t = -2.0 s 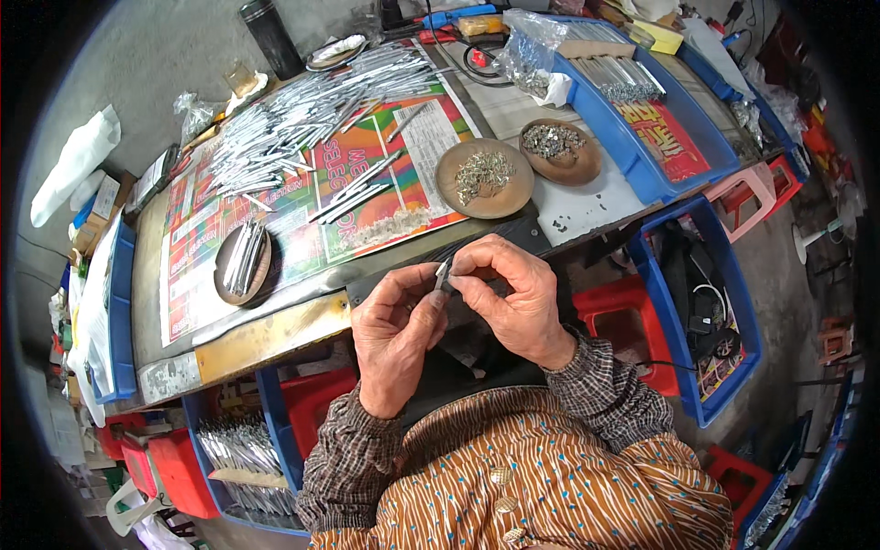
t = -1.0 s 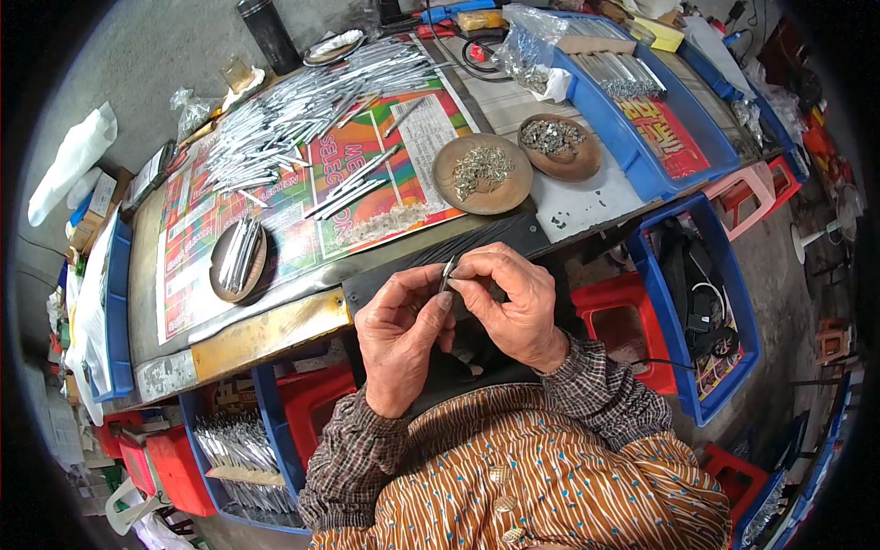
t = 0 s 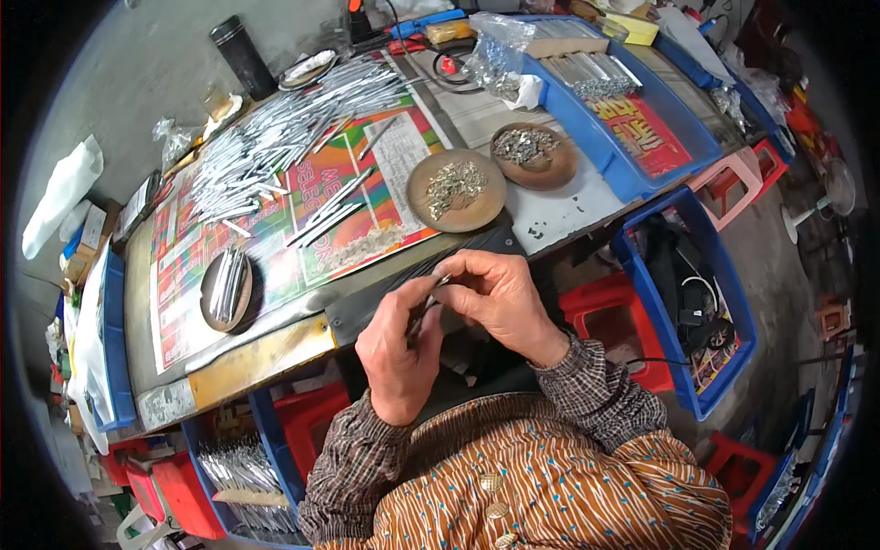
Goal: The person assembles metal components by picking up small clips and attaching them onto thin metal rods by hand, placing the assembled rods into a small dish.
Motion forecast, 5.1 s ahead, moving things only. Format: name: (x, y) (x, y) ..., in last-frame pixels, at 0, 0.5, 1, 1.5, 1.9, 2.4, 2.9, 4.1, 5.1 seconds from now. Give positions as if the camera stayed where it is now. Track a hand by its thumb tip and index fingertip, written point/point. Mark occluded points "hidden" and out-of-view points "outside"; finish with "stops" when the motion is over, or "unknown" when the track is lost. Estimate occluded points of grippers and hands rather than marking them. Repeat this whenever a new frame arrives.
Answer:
thin silver metal rod: (428, 301) (414, 278) (409, 280) (410, 280) (415, 287) (423, 295) (429, 305) stops
small shiny metal clip: (441, 280) (424, 269) (420, 271) (419, 272) (423, 276) (428, 284) hidden hidden hidden
small dark metal fitting: hidden hidden hidden hidden hidden (474, 257) (435, 296) stops
left hand: (431, 310)/(426, 279) (401, 298)/(414, 272) (401, 293)/(407, 279) (400, 298)/(408, 280) (408, 299)/(411, 283) (416, 310)/(417, 294) (425, 317)/(426, 299) stops
right hand: (440, 291)/(432, 278) (533, 204)/(537, 185) (527, 191)/(549, 160) (526, 187)/(549, 156) (533, 193)/(543, 171) (485, 256)/(485, 245) (443, 306)/(442, 294) (443, 313)/(453, 292) (423, 306)/(432, 249)

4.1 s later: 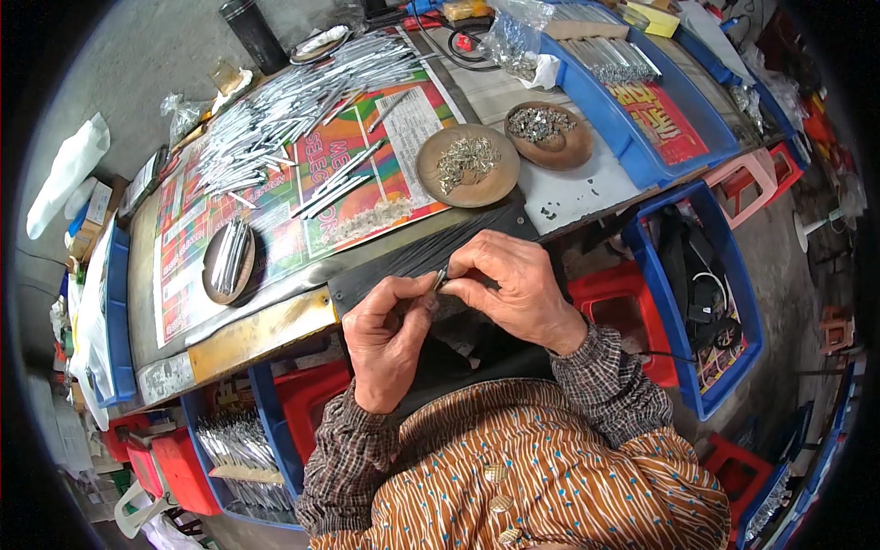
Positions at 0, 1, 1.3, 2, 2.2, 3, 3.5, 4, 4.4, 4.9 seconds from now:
thin silver metal rod: (436, 286) (436, 281) (430, 281) (427, 280) (422, 284) (426, 281) (429, 278) (422, 279) (243, 246) (237, 233)
left hand: (426, 301)/(431, 285) (427, 298)/(429, 281) (421, 299)/(423, 282) (422, 294)/(423, 283) (410, 302)/(413, 285) (430, 255)/(434, 241) (419, 293)/(422, 278) (411, 297)/(412, 284) (258, 264)/(257, 256) (247, 245)/(244, 240)
right hand: (448, 290)/(460, 269) (428, 282)/(440, 224) (421, 293)/(430, 232) (423, 276)/(439, 274) (434, 266)/(455, 261) (455, 245)/(468, 239) (431, 285)/(447, 269) (423, 276)/(438, 276) (437, 270)/(454, 265) (464, 236)/(478, 230)

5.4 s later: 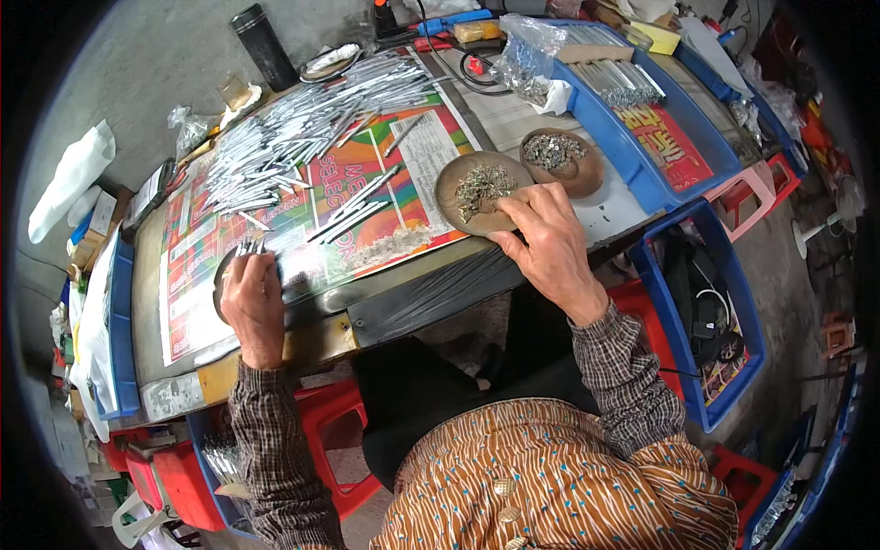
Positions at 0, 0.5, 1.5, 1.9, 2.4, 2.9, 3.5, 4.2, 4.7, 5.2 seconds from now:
thin silver metal rod: (353, 221) (356, 217) (375, 232) (431, 286) (439, 307) (448, 309) (447, 306) (454, 311) (456, 288) (440, 284)
small shiny metal clip: hidden hidden hidden (472, 274) (449, 300) (455, 296) (454, 295) (462, 295) (464, 281) (446, 278)
left hand: (267, 268)/(266, 260) (347, 246)/(344, 236) (369, 244)/(367, 234) (425, 303)/(427, 273) (437, 322)/(437, 294) (437, 322)/(444, 295) (435, 324)/(438, 298) (448, 330)/(449, 303) (438, 310)/(452, 284) (423, 300)/(436, 279)
right hand: (496, 235)/(501, 205) (490, 240)/(498, 210) (499, 238)/(504, 227) (481, 277)/(484, 268) (465, 307)/(458, 294) (465, 303)/(464, 281) (461, 303)/(465, 287) (462, 302)/(459, 282) (504, 271)/(509, 256) (543, 196)/(562, 168)

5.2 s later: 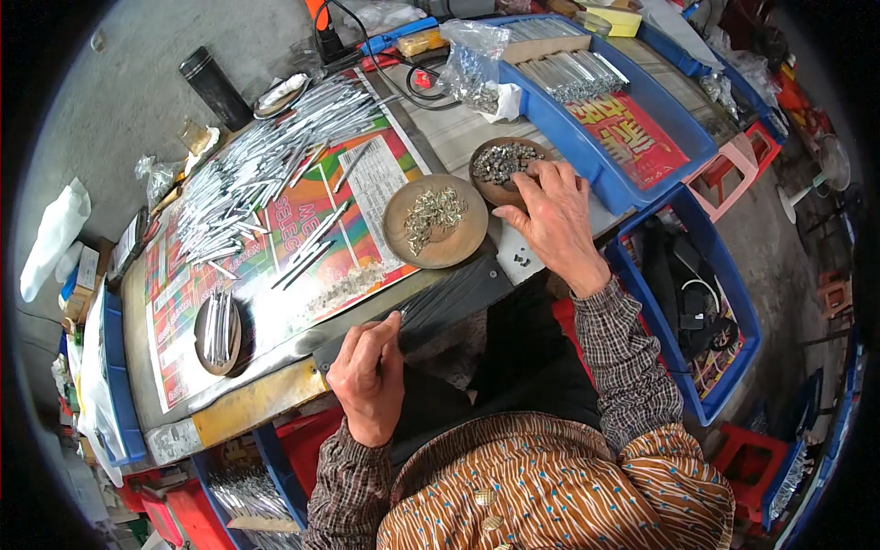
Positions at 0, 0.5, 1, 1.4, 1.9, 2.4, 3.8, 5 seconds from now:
thin silver metal rod: (395, 322) (392, 326) (398, 338) (407, 347) (413, 352) (413, 345) (406, 348) (365, 354)
small dark metal fitting: hidden hidden (448, 291) (410, 341) (416, 344) (416, 339) (410, 341) (372, 347)
left hand: (385, 336)/(392, 316) (381, 337)/(385, 324) (392, 352)/(394, 337) (401, 359)/(402, 344) (409, 363)/(409, 350) (404, 360)/(406, 348) (402, 362)/(402, 346) (360, 374)/(364, 356)
right hand: (499, 210)/(518, 177) (503, 210)/(510, 195) (459, 295)/(460, 287) (418, 355)/(417, 342) (420, 355)/(423, 341) (427, 346)/(432, 320) (425, 306)/(436, 252) (432, 309)/(452, 303)

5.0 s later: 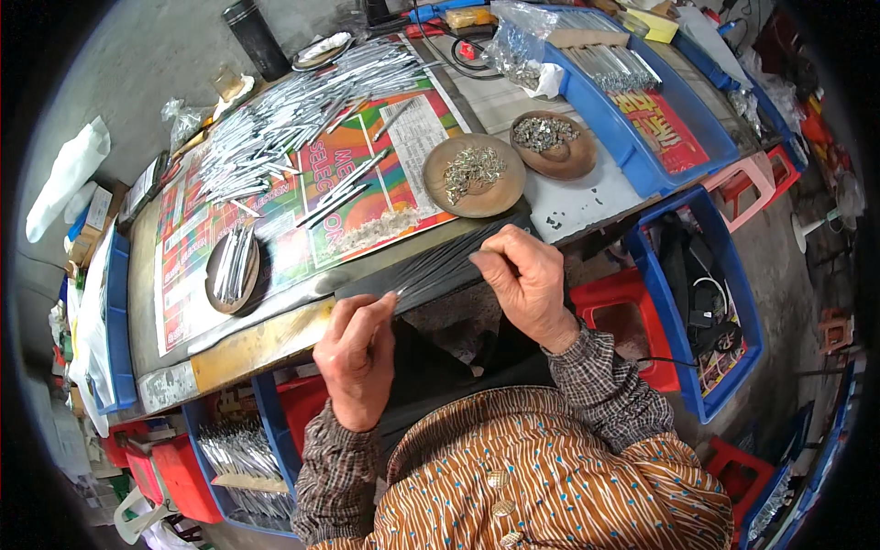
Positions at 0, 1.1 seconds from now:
thin silver metal rod: (390, 300) (444, 283)
small dark metal fitting: (399, 293) (451, 274)
left hand: (381, 321)/(390, 301) (432, 296)/(436, 283)
right hand: (468, 258)/(487, 255) (449, 290)/(464, 271)

